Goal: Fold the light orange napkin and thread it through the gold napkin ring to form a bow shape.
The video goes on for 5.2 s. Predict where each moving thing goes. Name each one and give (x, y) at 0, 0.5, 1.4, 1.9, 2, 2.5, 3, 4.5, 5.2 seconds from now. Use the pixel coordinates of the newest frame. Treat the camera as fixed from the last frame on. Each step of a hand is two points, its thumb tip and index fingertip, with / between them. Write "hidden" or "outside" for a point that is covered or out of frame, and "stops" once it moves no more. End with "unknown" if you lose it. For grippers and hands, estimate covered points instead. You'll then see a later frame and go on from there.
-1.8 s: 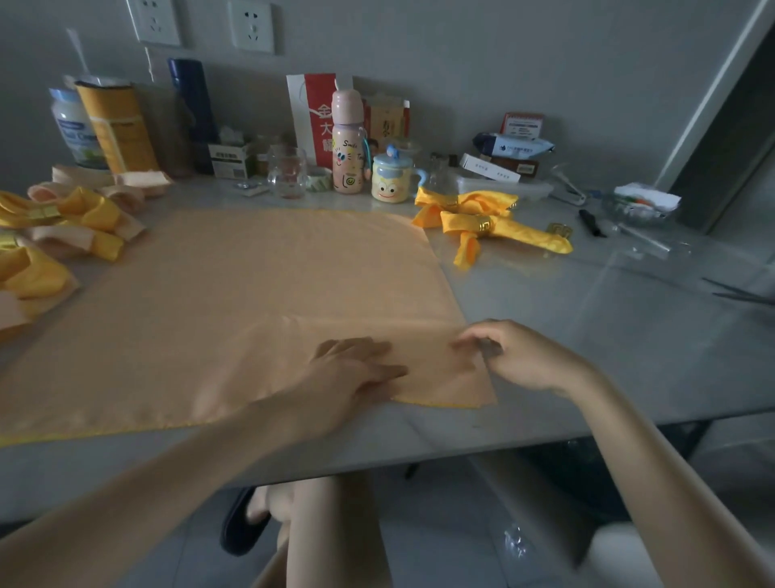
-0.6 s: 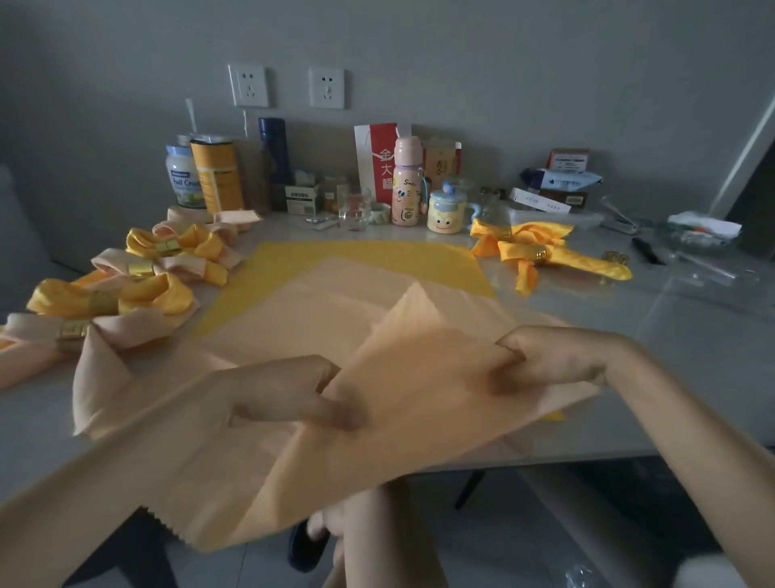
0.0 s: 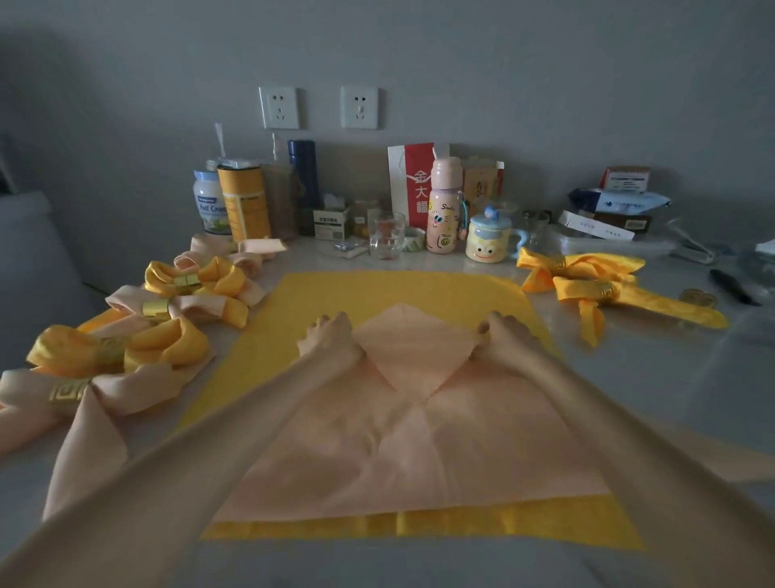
light orange napkin: (418, 430) (414, 428) (447, 410) (447, 415) (446, 414) (434, 404) (419, 388) (423, 379) (423, 379)
left hand: (356, 342)/(349, 334) (382, 326)/(356, 326) (443, 284)/(427, 296) (413, 320)/(403, 314) (404, 333)/(395, 324) (379, 324)/(364, 335) (340, 344)/(324, 348) (397, 400)/(405, 365) (490, 427)/(459, 375)
right hand: (468, 348)/(482, 335) (455, 336)/(486, 328) (503, 316)/(517, 330) (503, 326)/(516, 326) (502, 323)/(516, 326) (482, 324)/(489, 307) (415, 402)/(397, 359) (441, 410)/(426, 364) (596, 430)/(591, 386)

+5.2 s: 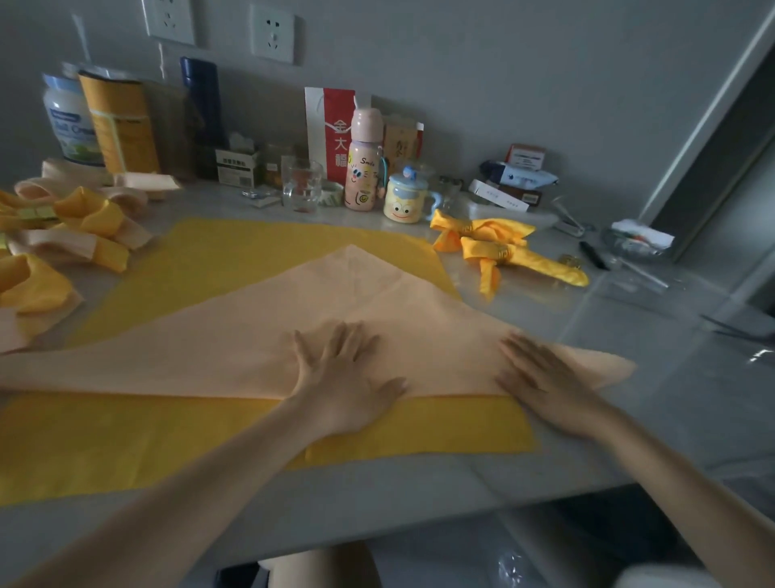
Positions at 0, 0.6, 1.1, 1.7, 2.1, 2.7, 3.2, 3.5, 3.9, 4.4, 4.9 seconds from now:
light orange napkin: (345, 333) (345, 333) (345, 333) (343, 364) (352, 349) (354, 364) (356, 371) (352, 369) (350, 369) (344, 366) (348, 375)
left hand: (404, 375)/(376, 329) (410, 362)/(403, 320) (206, 397)/(156, 347) (313, 281)/(300, 262) (337, 261)/(326, 260) (328, 265)/(336, 271) (341, 266)/(344, 261) (342, 268)/(344, 263) (331, 266)/(337, 262) (350, 266)/(335, 272) (345, 288)/(340, 276)
right hand: (494, 372)/(492, 336) (449, 345)/(429, 317) (357, 367)/(361, 330) (392, 288)/(399, 266) (383, 272)/(395, 270) (394, 271)/(374, 268) (363, 277)/(357, 258) (350, 264)/(351, 265) (356, 266)/(352, 267) (372, 280)/(364, 274) (358, 266)/(352, 252)

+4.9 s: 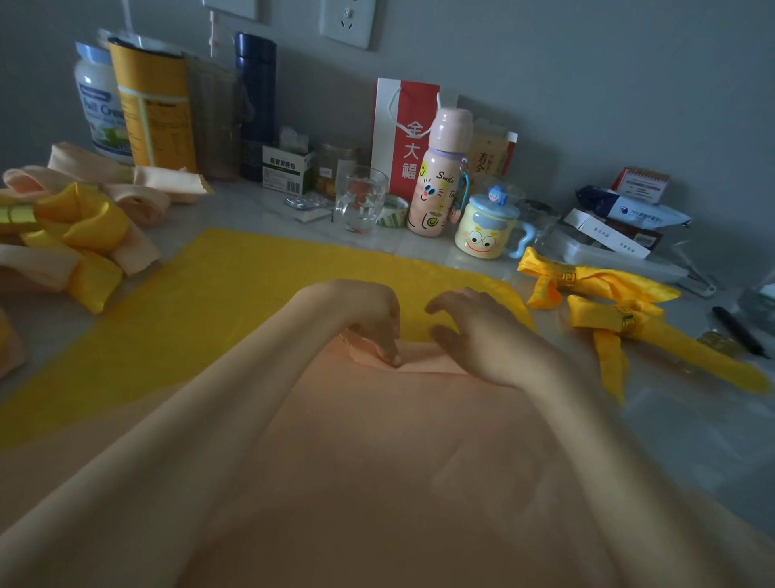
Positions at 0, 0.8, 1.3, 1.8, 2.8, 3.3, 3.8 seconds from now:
light orange napkin: (394, 491) (404, 486) (413, 499) (400, 496) (408, 500) (399, 499) (394, 493)
left hand: (405, 359)/(397, 335) (397, 350)/(395, 319) (440, 365)/(420, 358) (401, 389)/(395, 369) (410, 389)/(394, 377) (399, 398)/(378, 373) (397, 390)/(389, 340)
right hand: (429, 330)/(420, 304) (430, 356)/(430, 332) (484, 406)/(465, 382) (409, 388)/(402, 349) (498, 417)/(480, 408) (474, 410)/(445, 397) (409, 412)/(399, 361)

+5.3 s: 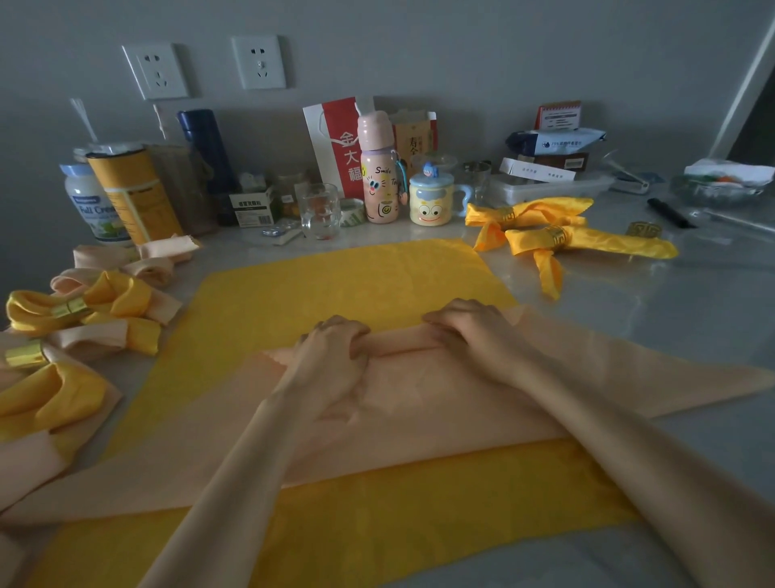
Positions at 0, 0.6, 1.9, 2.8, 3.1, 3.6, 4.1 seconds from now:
light orange napkin: (406, 400) (401, 405) (408, 401) (419, 389) (420, 395) (402, 397) (415, 391)
left hand: (360, 343)/(368, 322) (375, 343)/(380, 326) (391, 356)/(366, 325) (367, 348)/(375, 334) (386, 357)/(392, 359) (383, 355)/(374, 338) (381, 360)/(367, 333)
right hand: (435, 325)/(420, 311) (460, 346)/(446, 337) (410, 354)/(405, 319) (467, 346)/(461, 337) (462, 347)/(446, 340) (399, 353)/(384, 333) (440, 352)/(438, 321)

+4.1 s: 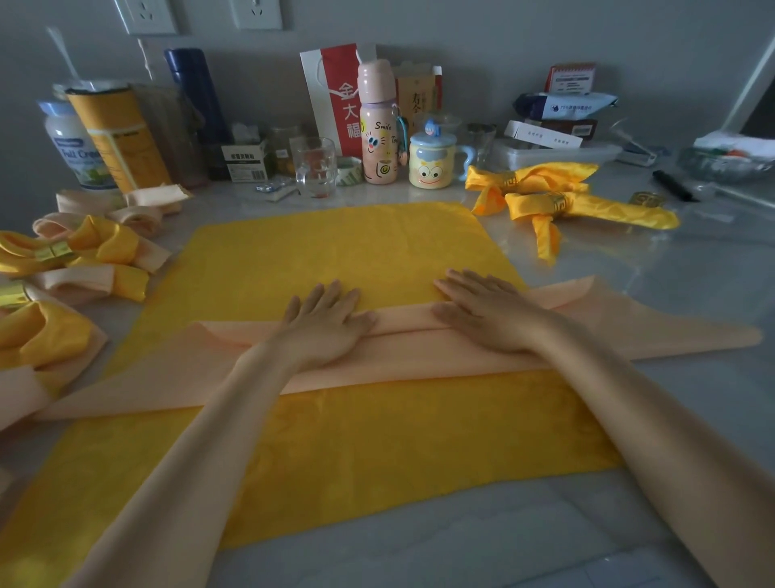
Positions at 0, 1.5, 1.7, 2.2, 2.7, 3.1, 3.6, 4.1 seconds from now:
light orange napkin: (406, 346) (410, 345) (414, 345) (420, 344) (418, 344) (427, 350) (425, 360) (409, 359)
left hand: (373, 312)/(360, 288) (390, 330)/(379, 306) (386, 326)/(383, 309) (390, 331)/(398, 322) (385, 331)/(398, 327) (421, 319)/(417, 322) (437, 353)/(418, 345) (424, 360)/(413, 352)
right hand: (433, 307)/(432, 278) (438, 324)/(430, 316) (438, 324)/(426, 304) (441, 330)/(431, 321) (445, 332)/(440, 321) (455, 336)/(447, 332) (438, 335)/(421, 327) (434, 342)/(401, 323)

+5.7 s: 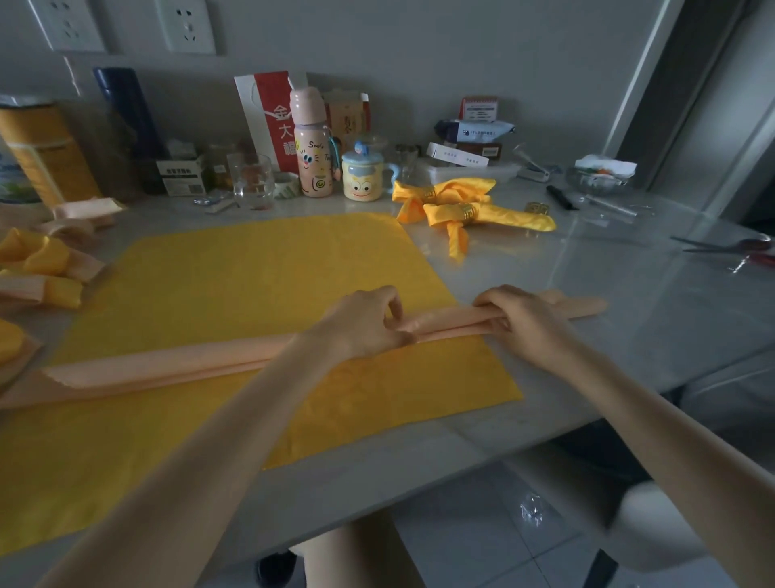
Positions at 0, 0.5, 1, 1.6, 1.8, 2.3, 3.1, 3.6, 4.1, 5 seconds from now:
light orange napkin: (406, 330) (413, 331) (378, 340) (379, 337) (382, 335) (381, 344) (344, 364) (330, 359) (309, 366) (334, 400)
left hand: (420, 332)/(400, 316) (416, 333)/(412, 320) (419, 323)/(412, 311) (411, 329)/(402, 329) (406, 329)/(405, 330) (413, 282)/(406, 348) (385, 334)/(398, 331) (283, 345)/(281, 341) (262, 359)/(232, 353) (284, 357)/(289, 372)
right hand: (491, 318)/(473, 304) (521, 324)/(500, 318) (415, 317)/(406, 304) (513, 315)/(509, 303) (510, 315)/(510, 303) (439, 347)/(440, 349) (395, 327)/(387, 324) (385, 341)/(374, 338) (342, 376)/(338, 371) (329, 384)/(340, 392)

